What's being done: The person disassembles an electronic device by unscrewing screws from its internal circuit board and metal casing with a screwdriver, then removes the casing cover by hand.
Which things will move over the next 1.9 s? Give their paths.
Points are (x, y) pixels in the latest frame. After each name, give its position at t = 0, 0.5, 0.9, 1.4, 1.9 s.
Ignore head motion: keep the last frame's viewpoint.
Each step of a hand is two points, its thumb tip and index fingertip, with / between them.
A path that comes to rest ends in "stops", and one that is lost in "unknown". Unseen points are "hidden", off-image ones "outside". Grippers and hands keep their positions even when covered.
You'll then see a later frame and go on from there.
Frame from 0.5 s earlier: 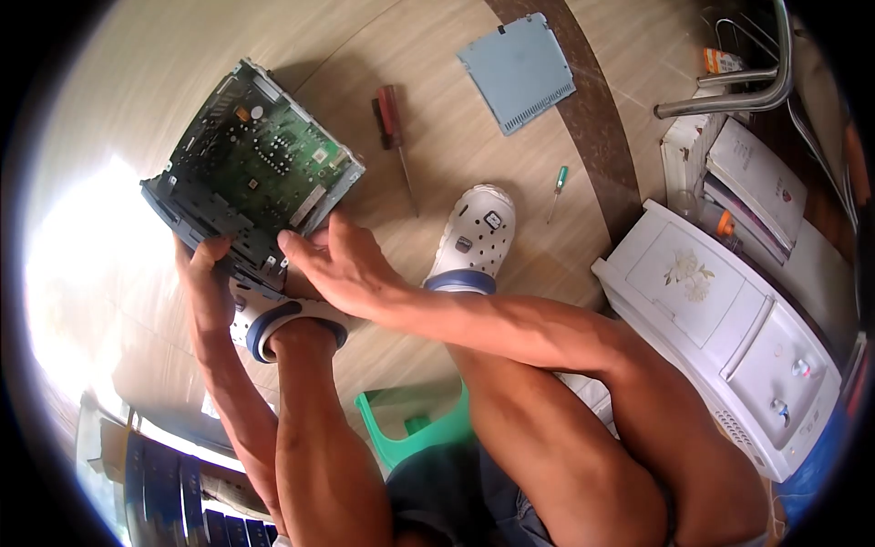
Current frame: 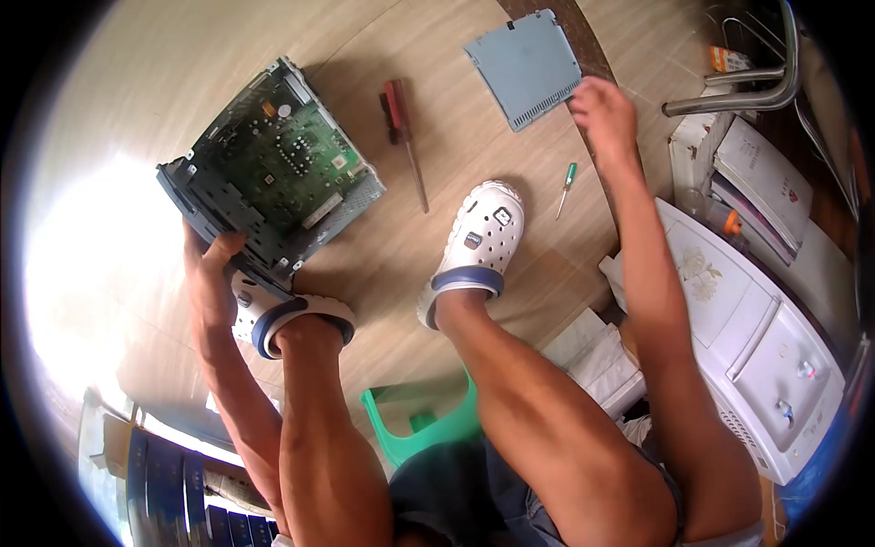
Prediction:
gray metal cover plate with vent slots: (524, 68) (523, 69) (516, 81) (514, 86) (542, 77)
left hand: (231, 235)/(219, 195) (310, 314)/(299, 273) (488, 180)/(470, 160) (447, 102)/(459, 113) (443, 92)/(474, 112)
right hand: (577, 85)/(577, 82) (566, 61)/(574, 55) (572, 75)/(573, 72) (567, 89)/(557, 88) (602, 99)/(584, 98)

